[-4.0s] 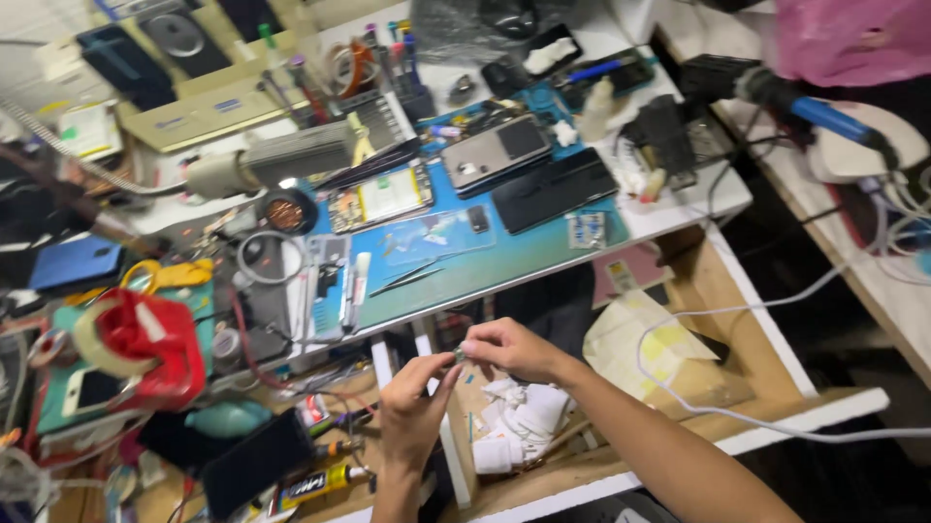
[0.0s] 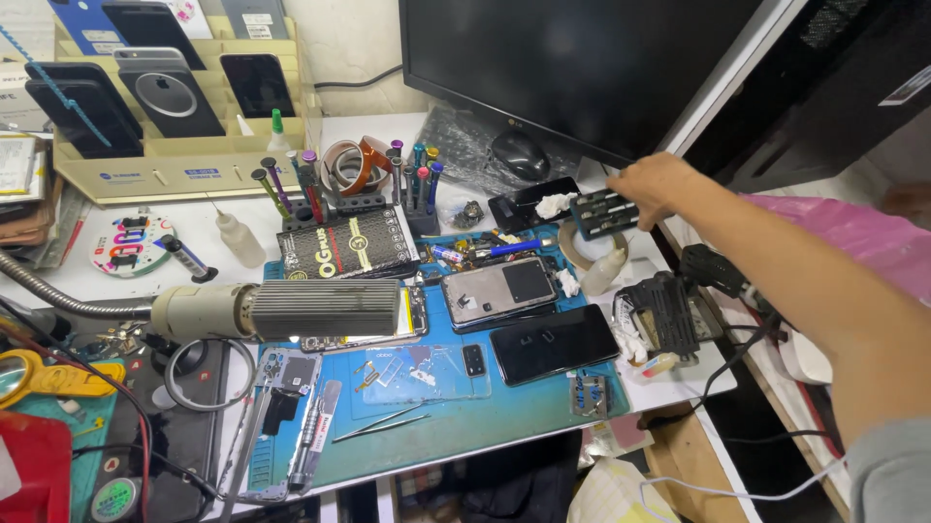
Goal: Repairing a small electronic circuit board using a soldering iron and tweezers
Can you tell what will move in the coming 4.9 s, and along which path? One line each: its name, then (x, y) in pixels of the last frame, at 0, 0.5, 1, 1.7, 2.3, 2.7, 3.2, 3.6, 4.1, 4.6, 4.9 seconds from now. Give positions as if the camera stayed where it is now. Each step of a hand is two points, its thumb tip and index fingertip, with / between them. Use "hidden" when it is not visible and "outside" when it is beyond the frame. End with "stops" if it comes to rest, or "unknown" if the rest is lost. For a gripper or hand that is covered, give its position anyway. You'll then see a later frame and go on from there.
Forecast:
small green circuit board: hidden outside outside outside (512, 465) (508, 462) (505, 459) (509, 457) stops
dark slotted PCB holder clamp: (607, 212) (679, 301) (484, 443) (475, 436) (485, 428) stops
right hand: (646, 227)/(617, 189) (729, 363)/(702, 291) (521, 489)/(521, 431) (512, 472)/(496, 403) (558, 448)/(554, 416) (548, 426)/(552, 413) (550, 425)/(549, 409) (552, 426)/(543, 396) (551, 430)/(546, 403) (563, 453)/(553, 419) (561, 443)/(555, 410)

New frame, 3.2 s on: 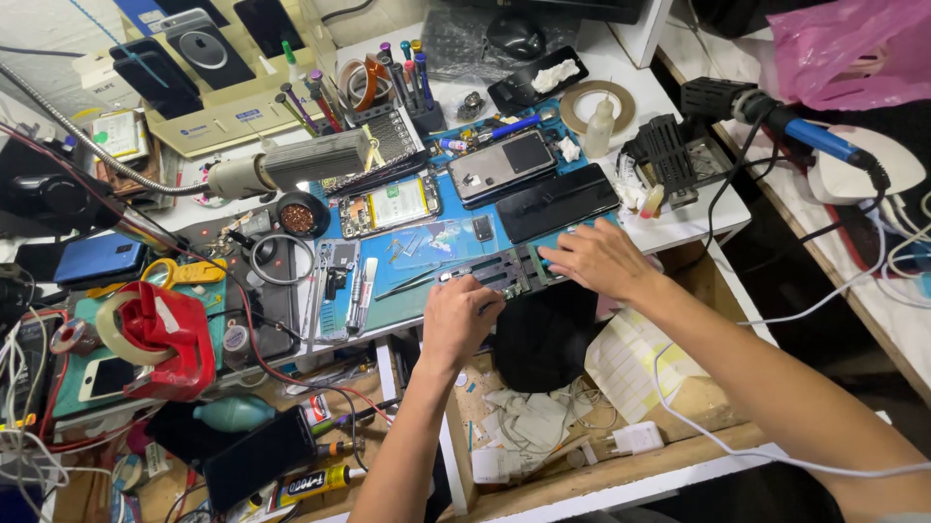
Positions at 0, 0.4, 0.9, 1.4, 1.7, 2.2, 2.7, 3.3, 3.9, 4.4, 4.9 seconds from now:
left hand: (503, 302)/(498, 301) (501, 300)/(496, 293) (504, 303)/(499, 297) (505, 304)/(501, 298) (507, 302)/(501, 298) (505, 303)/(500, 297) (500, 305)/(494, 283) (463, 308)/(472, 296) (462, 314)/(461, 294) (461, 312)/(459, 301) (479, 310)/(472, 291)
right hand: (549, 266)/(549, 254) (550, 265)/(538, 241) (549, 268)/(543, 248) (560, 285)/(549, 258) (560, 279)/(551, 251) (560, 280)/(549, 251) (516, 295)/(513, 283) stops

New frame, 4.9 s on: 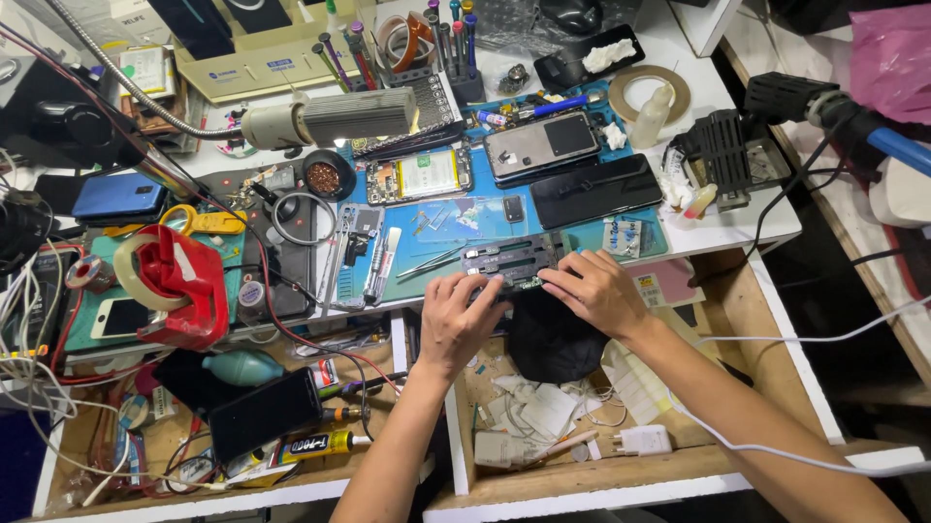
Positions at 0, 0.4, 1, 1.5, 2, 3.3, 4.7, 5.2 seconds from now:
small green circuit board: (524, 283) (527, 289) (523, 311) (529, 314) (530, 317) (521, 322) (526, 307) (527, 307)
left hand: (504, 298)/(501, 278) (510, 291)/(511, 284) (508, 306)/(509, 303) (513, 307)/(514, 305) (512, 308)/(515, 306) (505, 303)/(512, 304) (514, 312)/(508, 295) (510, 308)/(510, 303)
right hand: (544, 285)/(542, 275) (539, 287)/(539, 297) (530, 303)/(537, 322) (536, 305)/(542, 328) (538, 308)/(542, 335) (529, 321)/(521, 355) (545, 301)/(528, 318) (543, 298)/(535, 331)

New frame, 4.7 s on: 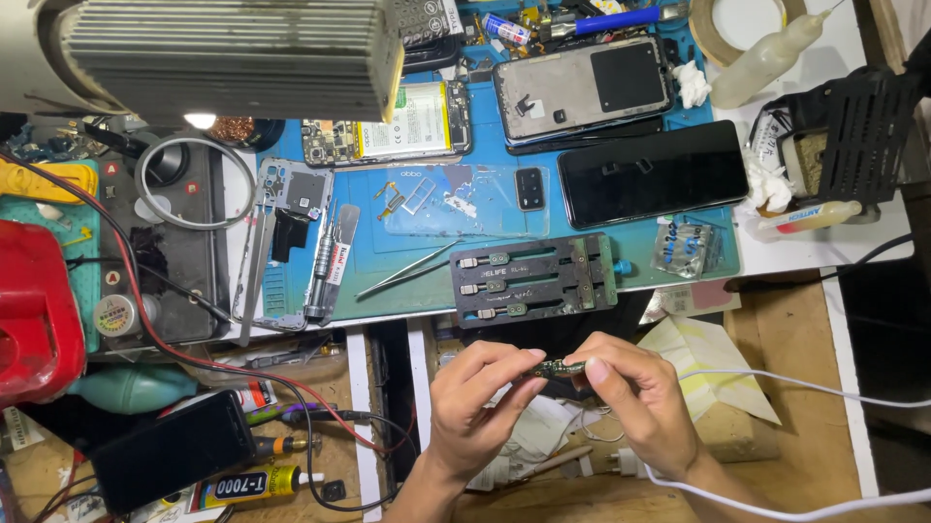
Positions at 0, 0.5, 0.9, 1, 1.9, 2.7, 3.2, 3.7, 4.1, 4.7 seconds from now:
left hand: (543, 377)/(536, 354) (538, 376)/(538, 364) (538, 368)/(535, 387) (541, 371)/(537, 389) (541, 372)/(537, 363) (539, 374)/(537, 371) (544, 378)/(538, 374) (545, 383)/(538, 376) (543, 380)/(538, 375) (556, 385)/(537, 363)
right hand: (591, 365)/(558, 376) (589, 364)/(568, 398) (586, 361)/(578, 407) (588, 359)/(579, 406) (592, 356)/(572, 393) stops

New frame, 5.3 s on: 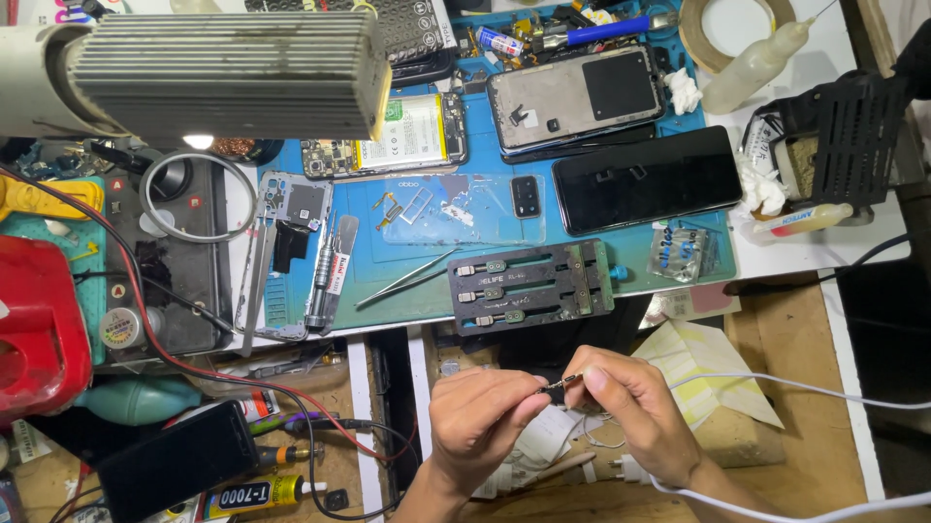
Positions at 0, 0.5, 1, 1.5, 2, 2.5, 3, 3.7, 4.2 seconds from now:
small green circuit board: (561, 384) (558, 357) (556, 317) (553, 301) (554, 299) (555, 300) (555, 299) (552, 302) (542, 303)
left hand: (549, 397)/(540, 391) (553, 378)/(545, 355) (555, 337)/(553, 324) (546, 323)/(541, 310) (546, 325)/(543, 312) (545, 324)/(542, 311) (543, 322)/(540, 309) (543, 322)/(537, 306) (540, 329)/(532, 308)
right hand: (596, 369)/(574, 414) (572, 346)/(568, 362) (631, 297)/(625, 278) (617, 273)/(617, 264) (625, 289)/(614, 254) (637, 296)/(635, 249) (639, 320)/(628, 276) (576, 327)/(569, 299) (568, 321)/(567, 308)

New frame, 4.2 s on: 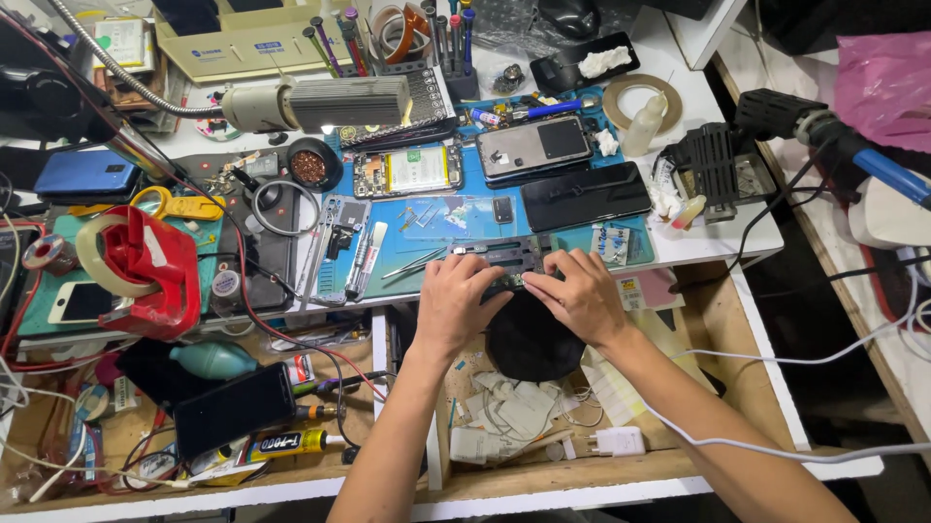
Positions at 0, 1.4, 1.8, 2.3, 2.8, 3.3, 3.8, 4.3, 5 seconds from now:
metal tweezers: (413, 264) (413, 264) (413, 264) (413, 264) (413, 264) (413, 264) (427, 261) (416, 259) (282, 391)
left hand: (509, 295)/(501, 275) (511, 298)/(503, 281) (513, 297)/(505, 281) (509, 298)/(504, 281) (509, 298)/(504, 282) (504, 301)/(502, 277) (413, 274)/(411, 267) (395, 264)/(391, 267) (271, 426)/(269, 420)
right hand: (527, 285)/(527, 277) (572, 280)/(565, 262) (575, 284)/(568, 257) (575, 290)/(571, 257) (575, 291)/(570, 258) (569, 265)/(563, 248) (569, 261)/(566, 250) stops

